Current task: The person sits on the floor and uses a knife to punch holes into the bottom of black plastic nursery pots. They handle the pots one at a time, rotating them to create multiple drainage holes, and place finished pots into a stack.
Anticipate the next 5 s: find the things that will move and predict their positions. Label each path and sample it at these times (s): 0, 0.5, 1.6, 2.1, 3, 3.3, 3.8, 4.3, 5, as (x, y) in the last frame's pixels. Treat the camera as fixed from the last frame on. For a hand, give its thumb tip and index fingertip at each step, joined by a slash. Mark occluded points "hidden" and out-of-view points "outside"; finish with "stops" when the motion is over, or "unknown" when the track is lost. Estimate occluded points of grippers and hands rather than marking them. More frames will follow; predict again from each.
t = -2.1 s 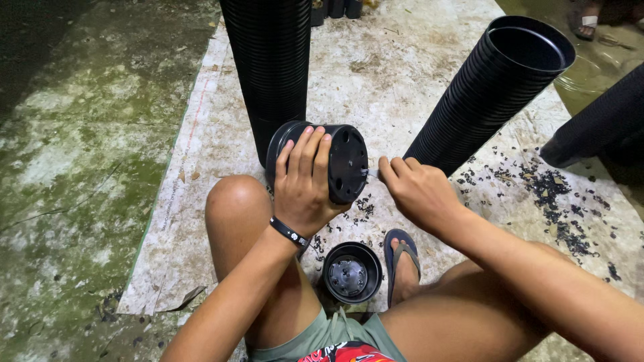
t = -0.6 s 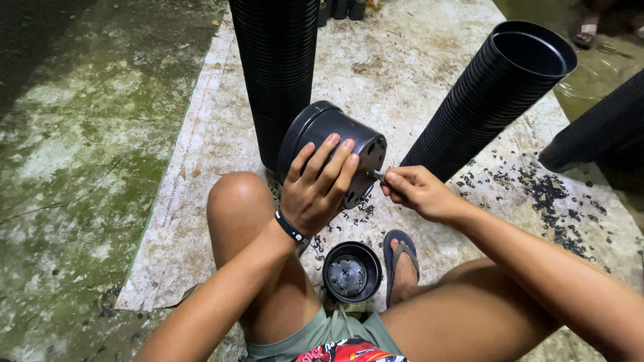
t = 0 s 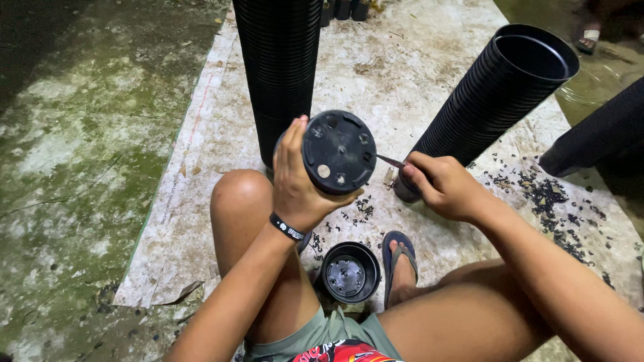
black plastic nursery pot: (332, 153) (332, 161) (337, 171) (335, 177) (344, 178) (344, 183) (343, 177) (342, 175) (396, 110)
small knife: (395, 163) (390, 177) (386, 178) (378, 188) (389, 198) (386, 197) (378, 192) (398, 182) (484, 86)
left hand: (364, 191)/(303, 121) (367, 194)/(323, 134) (363, 198)/(333, 137) (348, 213)/(350, 143) (367, 211)/(371, 157) (358, 218)/(375, 160) (360, 208)/(353, 142) (364, 217)/(330, 138) (357, 200)/(323, 132)
right hand: (407, 171)/(410, 174) (400, 185)/(409, 187) (391, 184)/(402, 184) (400, 189)/(404, 190) (393, 205)/(399, 212) (398, 204)/(403, 201) (399, 200)/(398, 194) (401, 194)/(411, 187) (445, 116)/(466, 108)

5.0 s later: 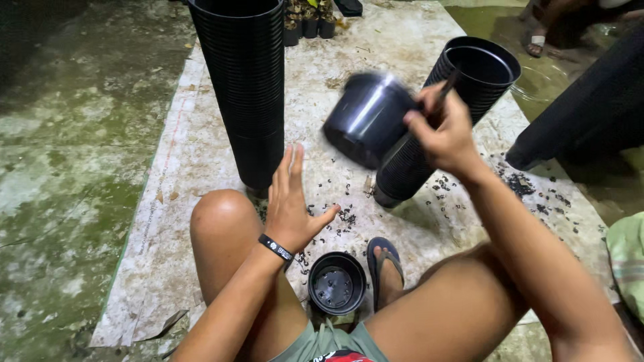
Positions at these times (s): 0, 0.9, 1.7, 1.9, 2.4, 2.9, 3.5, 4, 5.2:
black plastic nursery pot: (368, 119) (486, 61) stops
black plastic nursery pot: (336, 283) (341, 280) (336, 279) (337, 279) (335, 272) (339, 278) (336, 286) (335, 278) (328, 202)
small knife: (444, 90) hidden (339, 251) (338, 251) hidden hidden hidden hidden (375, 155)
left hand: (336, 208)/(296, 146) (360, 329)/(345, 300) (352, 309)/(340, 312) (351, 310)/(339, 314) (349, 305)/(334, 307) (351, 310)/(339, 312) (353, 319)/(339, 320) (348, 310)/(337, 309) (288, 198)/(310, 199)
right hand: (412, 121)/(430, 112) (367, 206)/(360, 205) (347, 251)/(345, 246) (347, 253)/(345, 250) (345, 246)/(344, 243) (344, 253)/(349, 252) (342, 261)/(344, 260) (344, 253)/(344, 250) (355, 173)/(369, 174)

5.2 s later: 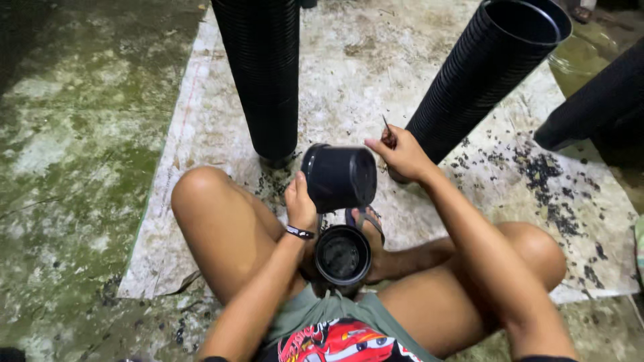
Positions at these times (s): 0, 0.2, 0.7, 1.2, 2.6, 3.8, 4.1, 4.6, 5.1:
black plastic nursery pot: (339, 178) (351, 170) (348, 205) (332, 202) (318, 228) (311, 235) (314, 236) (315, 224) (317, 221)
small knife: (388, 132) (383, 141) (365, 170) (350, 205) (357, 202) (332, 212) (340, 212) (345, 207) (336, 202)
left hand: (299, 174)/(320, 175) (311, 179)/(328, 167) (369, 240)/(320, 172) (355, 228)/(307, 176) (334, 265)/(312, 190) (327, 271)/(312, 199) (328, 271)/(319, 202) (334, 263)/(331, 198) (336, 257)/(315, 187)
right hand: (367, 150)/(381, 152) (365, 191)/(377, 140) (353, 228)/(362, 174) (358, 205)/(364, 191) (366, 206)/(376, 197) (351, 212)/(346, 201) (355, 209)/(354, 201) (350, 210)/(369, 209) (368, 216)/(339, 204)

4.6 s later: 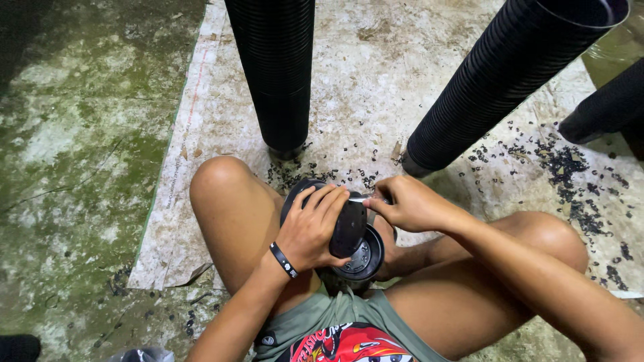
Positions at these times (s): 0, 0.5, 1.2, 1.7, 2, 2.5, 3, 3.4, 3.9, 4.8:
black plastic nursery pot: (328, 218) (330, 215) (319, 212) (317, 207) (315, 198) (317, 197) (321, 203) (325, 206) (329, 215) (334, 214)
small knife: (360, 200) (351, 195) (367, 199) (359, 205) (359, 208) (353, 182) (361, 200) (369, 204) (367, 217) (372, 214)
left hand: (347, 259)/(346, 192) (350, 253)/(329, 180) (342, 248)/(335, 186) (343, 243)/(341, 190) (336, 217)/(337, 186) (347, 228)/(296, 168) (346, 237)/(301, 169) (347, 239)/(313, 172) (343, 250)/(326, 182) (345, 249)/(335, 182)
right hand: (365, 204)/(385, 203) (384, 211)/(354, 198) (379, 217)/(350, 190) (375, 208)/(351, 201) (371, 209)/(349, 198) (381, 202)/(358, 178) (411, 206)/(361, 194) (396, 210)/(361, 201) (395, 222)/(360, 214) (397, 220)/(363, 215)

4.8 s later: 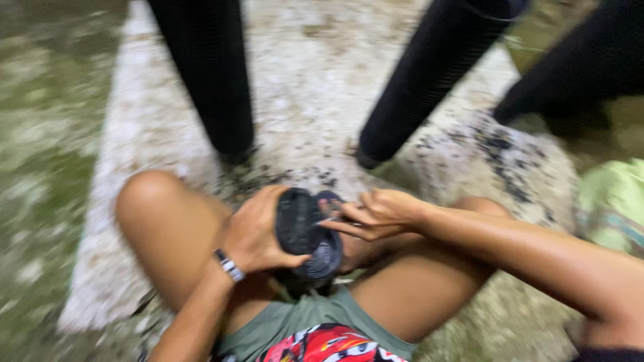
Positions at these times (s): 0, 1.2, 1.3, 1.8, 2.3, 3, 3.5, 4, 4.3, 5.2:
black plastic nursery pot: (292, 221) (269, 171) (269, 169) (275, 170) (271, 160) (274, 170) (279, 176) (278, 180) (281, 171) (281, 163)
small knife: (330, 216) (329, 197) (328, 195) (332, 195) (332, 173) (332, 182) (332, 189) (324, 188) (326, 176) (331, 188)
left hand: (306, 255)/(290, 188) (283, 197)/(290, 180) (285, 196)/(288, 179) (295, 199)/(297, 178) (306, 192)/(273, 155) (311, 200)/(282, 166) (311, 204)/(295, 161) (303, 214)/(294, 155) (310, 206)/(289, 146) (296, 194)/(304, 182)
right hand: (356, 219)/(321, 219) (345, 203)/(323, 191) (344, 203)/(325, 187) (345, 200)/(326, 186) (347, 191)/(331, 167) (346, 191)/(325, 174) (343, 198)/(325, 181) (348, 208)/(322, 185) (347, 203)/(325, 171) (346, 195)/(325, 180)

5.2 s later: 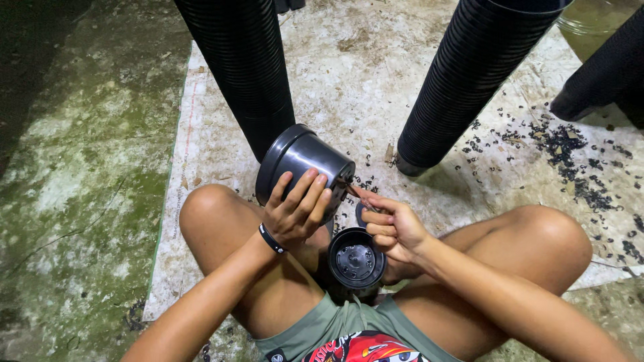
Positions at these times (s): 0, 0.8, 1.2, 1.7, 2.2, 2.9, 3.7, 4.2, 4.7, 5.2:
black plastic nursery pot: (305, 173) (308, 178) (311, 180) (305, 185) (310, 190) (314, 193) (305, 182) (303, 176) (301, 172) (305, 180)
small knife: (356, 194) (359, 188) (355, 190) (379, 202) (347, 206) (336, 207) (342, 210) (344, 205) (337, 208) (338, 217)
left hand: (320, 202)/(327, 190) (324, 198)/(330, 183) (333, 203)/(338, 185) (334, 215)/(289, 152) (338, 224)/(299, 155) (340, 223)/(308, 158) (330, 199)/(336, 169) (334, 198)/(328, 162) (327, 193)/(323, 162) (323, 197)/(327, 169)
right hand: (372, 200)/(351, 187) (362, 211)/(373, 202) (360, 196)/(362, 209) (370, 206)/(383, 201) (367, 214)/(368, 201) (351, 209)/(363, 204) (344, 219)/(361, 227) (351, 212)/(367, 210) (341, 207)/(350, 220) (340, 224)/(355, 228)

